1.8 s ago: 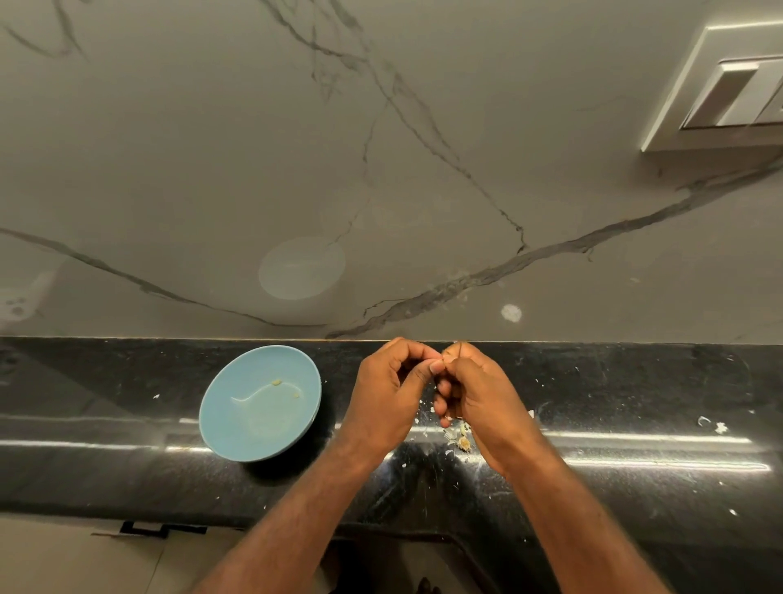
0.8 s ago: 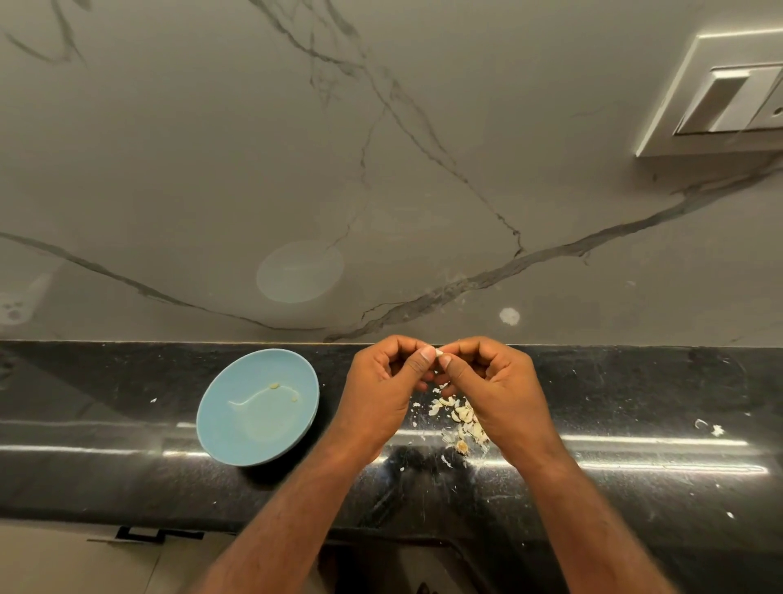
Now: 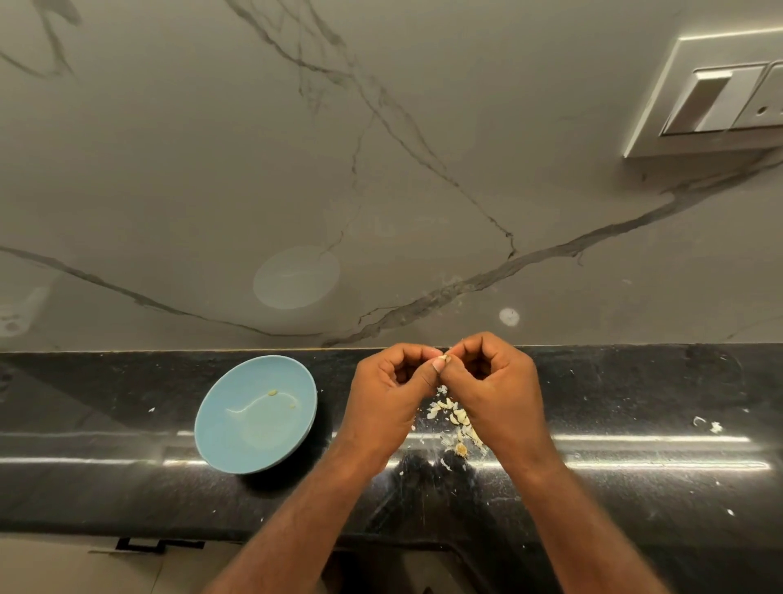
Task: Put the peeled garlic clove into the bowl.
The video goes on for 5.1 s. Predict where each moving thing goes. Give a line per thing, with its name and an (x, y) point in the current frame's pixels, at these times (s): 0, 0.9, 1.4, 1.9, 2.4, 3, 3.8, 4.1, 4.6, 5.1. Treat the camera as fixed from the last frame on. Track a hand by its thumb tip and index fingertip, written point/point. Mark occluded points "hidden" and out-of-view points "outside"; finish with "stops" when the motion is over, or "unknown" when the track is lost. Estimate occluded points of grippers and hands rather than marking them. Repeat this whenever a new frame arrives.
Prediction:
small garlic clove: (445, 358) (446, 363) (448, 360) (441, 348) (435, 363) (441, 374) (447, 363) (442, 366) (438, 355) (447, 354)
left hand: (439, 363)/(444, 358) (446, 369)/(442, 365) (446, 362)/(456, 367) (438, 352)/(447, 355) (424, 360)/(437, 360) (420, 368)/(432, 364) (440, 364)/(448, 365) (437, 367)/(440, 371) (434, 356)/(437, 361) (429, 359)/(435, 364)
right hand: (437, 359)/(445, 365) (443, 368)/(446, 369) (445, 359)/(452, 364) (459, 356)/(460, 371) (448, 358)/(441, 352) (440, 371)/(437, 368) (449, 365)/(453, 351) (445, 369)/(450, 354) (442, 359)/(437, 349) (452, 354)/(445, 349)

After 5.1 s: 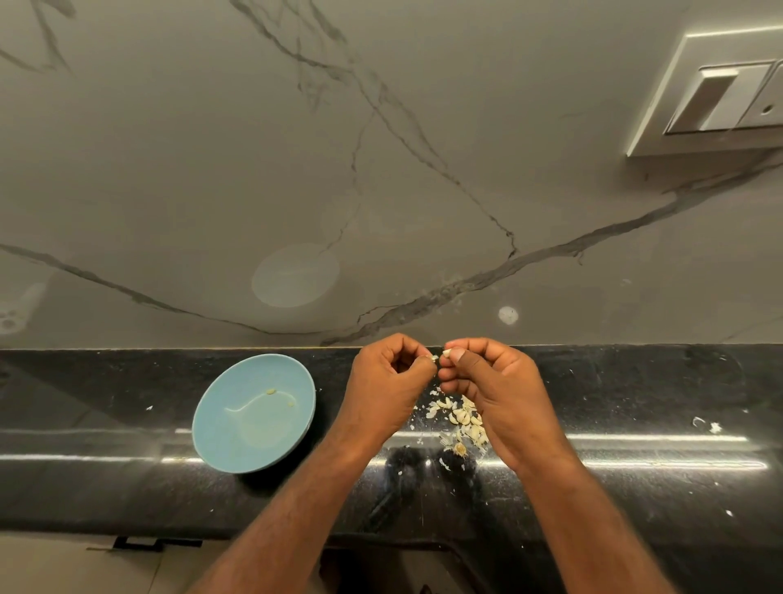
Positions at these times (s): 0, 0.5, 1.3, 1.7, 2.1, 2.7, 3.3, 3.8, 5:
small garlic clove: (447, 354) (454, 354) (441, 353) (439, 354) (403, 372) (344, 385) (290, 396) stops
left hand: (429, 359)/(434, 365) (410, 347)/(427, 362) (440, 353)/(441, 353) (427, 352)/(438, 359) (399, 375)/(405, 382) (356, 418)/(363, 431) (392, 436)/(394, 433) (399, 416)/(395, 437) (426, 390)/(429, 384)
right hand: (451, 354)/(445, 349) (457, 357)/(449, 347) (444, 357)/(437, 344) (443, 357)/(439, 350) (402, 375)/(409, 365) (291, 365)/(271, 365) (478, 419)/(467, 412) (449, 403)/(435, 399) (444, 380)/(439, 378)

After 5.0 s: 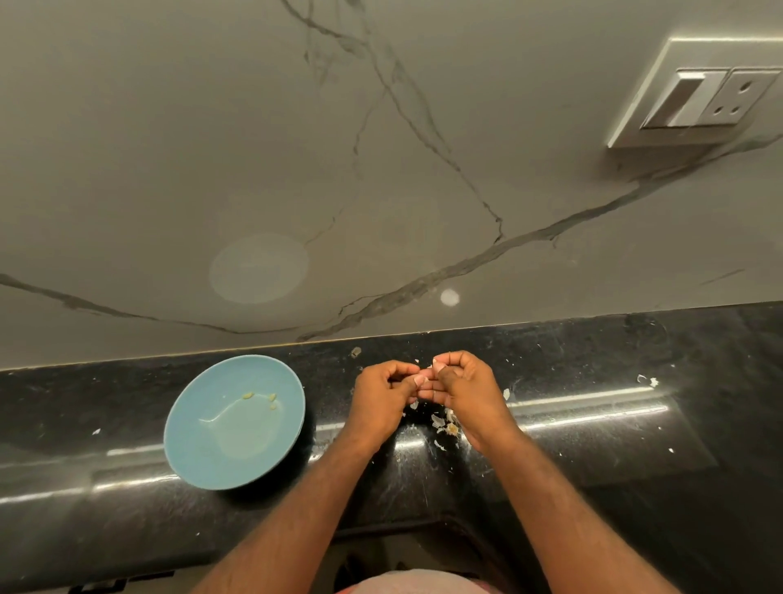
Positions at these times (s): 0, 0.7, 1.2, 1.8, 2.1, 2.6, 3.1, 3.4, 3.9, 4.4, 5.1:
small garlic clove: (429, 369) (438, 367) (442, 334) (432, 322) (440, 316) (432, 324) (418, 324) (424, 325) (431, 326) (433, 322) (424, 326)
left hand: (420, 376)/(422, 371) (433, 361)/(436, 360) (439, 340)/(444, 334) (422, 323)/(431, 321) (431, 314)/(427, 310) (421, 321)/(432, 321) (415, 319)/(421, 324) (421, 318)/(427, 327) (425, 329)/(430, 317) (426, 326)/(430, 315) (422, 331)/(423, 315)
right hand: (436, 365)/(432, 363) (444, 364)/(442, 363) (441, 336)/(441, 334) (426, 323)/(429, 328) (439, 315)/(439, 320) (437, 326)/(433, 331) (431, 334)/(431, 318) (429, 329)/(424, 323) (427, 326)/(428, 333) (433, 322)/(436, 329) (430, 324)/(427, 324)

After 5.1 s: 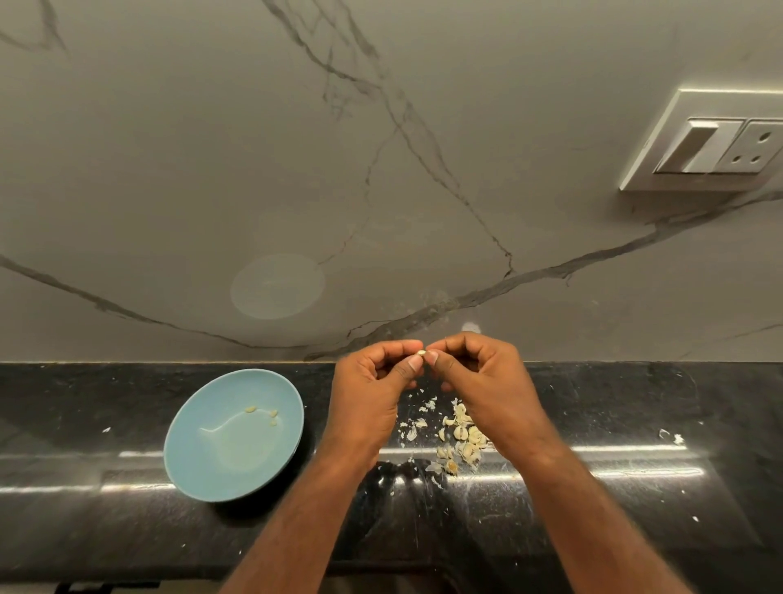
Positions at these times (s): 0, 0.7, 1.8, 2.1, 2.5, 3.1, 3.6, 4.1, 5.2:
small garlic clove: (422, 354) (424, 347) (424, 354) (424, 347) (432, 343) (438, 342) (422, 333) (422, 333) (423, 352)
left hand: (420, 359)/(422, 343) (415, 343)/(423, 342) (413, 347)/(414, 365) (416, 337)/(421, 354) (424, 342)/(434, 346) (428, 341)/(438, 342) (412, 331)/(419, 333) (411, 324)/(422, 340) (417, 346)/(422, 349)
right hand: (428, 352)/(425, 352) (426, 350)/(423, 349) (429, 355)/(425, 365) (430, 348)/(424, 354) (434, 341)/(431, 347) (437, 341)/(437, 344) (452, 313)/(450, 339) (427, 336)/(426, 334) (439, 356)/(429, 345)

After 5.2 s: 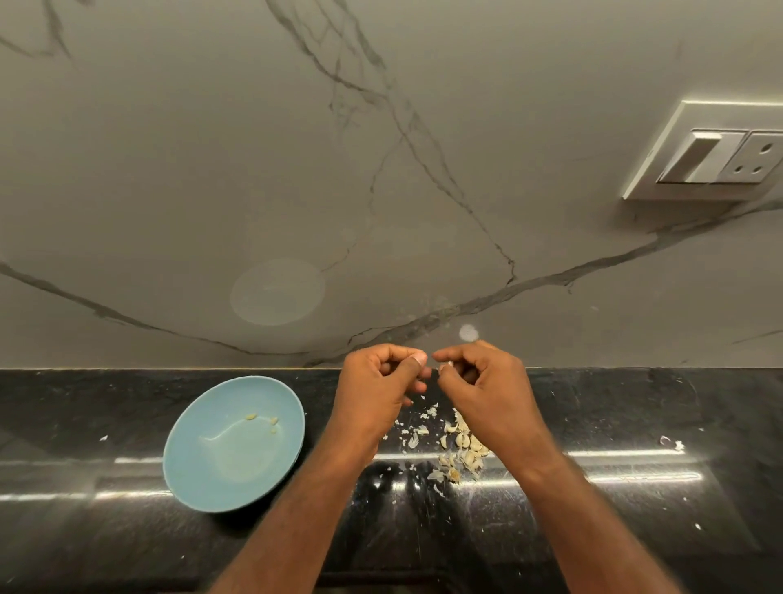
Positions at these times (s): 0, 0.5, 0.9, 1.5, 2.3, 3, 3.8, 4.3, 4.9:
small garlic clove: (427, 360) (437, 349) (435, 351) (431, 354) (430, 347) (434, 353) (437, 352) (444, 347) (433, 351)
left hand: (421, 354)/(425, 358) (435, 356)/(437, 346) (429, 354)/(431, 348) (424, 354)/(429, 350) (423, 349)/(429, 342) (427, 358)/(435, 345) (425, 348)/(434, 343) (416, 345)/(417, 337) (427, 353)/(432, 351)
right hand: (443, 364)/(433, 353) (443, 355)/(435, 333) (439, 354)/(434, 344) (434, 359)/(427, 355) (433, 353)/(428, 351) (435, 355)/(425, 357) (440, 353)/(436, 353) (449, 348)/(441, 339) (439, 352)/(433, 344)

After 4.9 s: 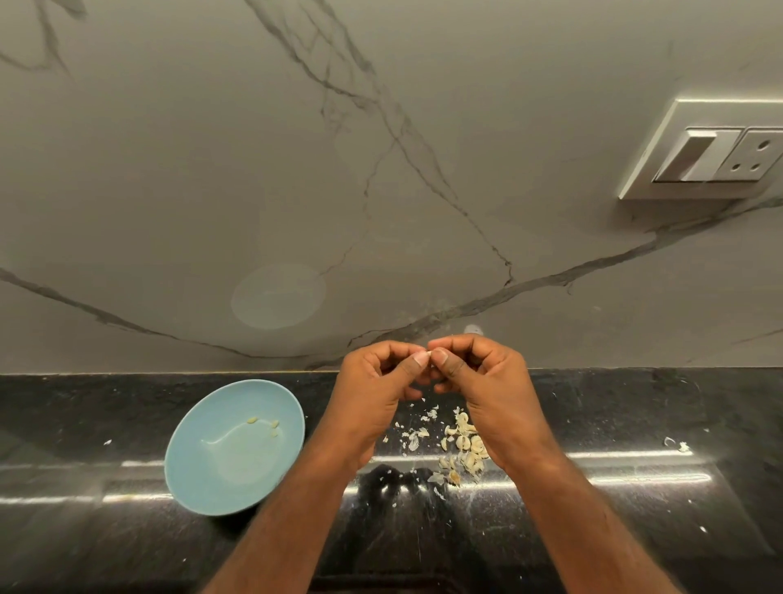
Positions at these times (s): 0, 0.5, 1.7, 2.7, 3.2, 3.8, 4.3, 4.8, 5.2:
right hand: (435, 355)/(429, 347) (434, 349)/(426, 356) (431, 346)/(421, 355) (431, 354)/(419, 347) (439, 351)/(429, 348) (429, 368)/(421, 347) (436, 363)/(428, 344) (428, 371)/(420, 352) (428, 370)/(420, 351)

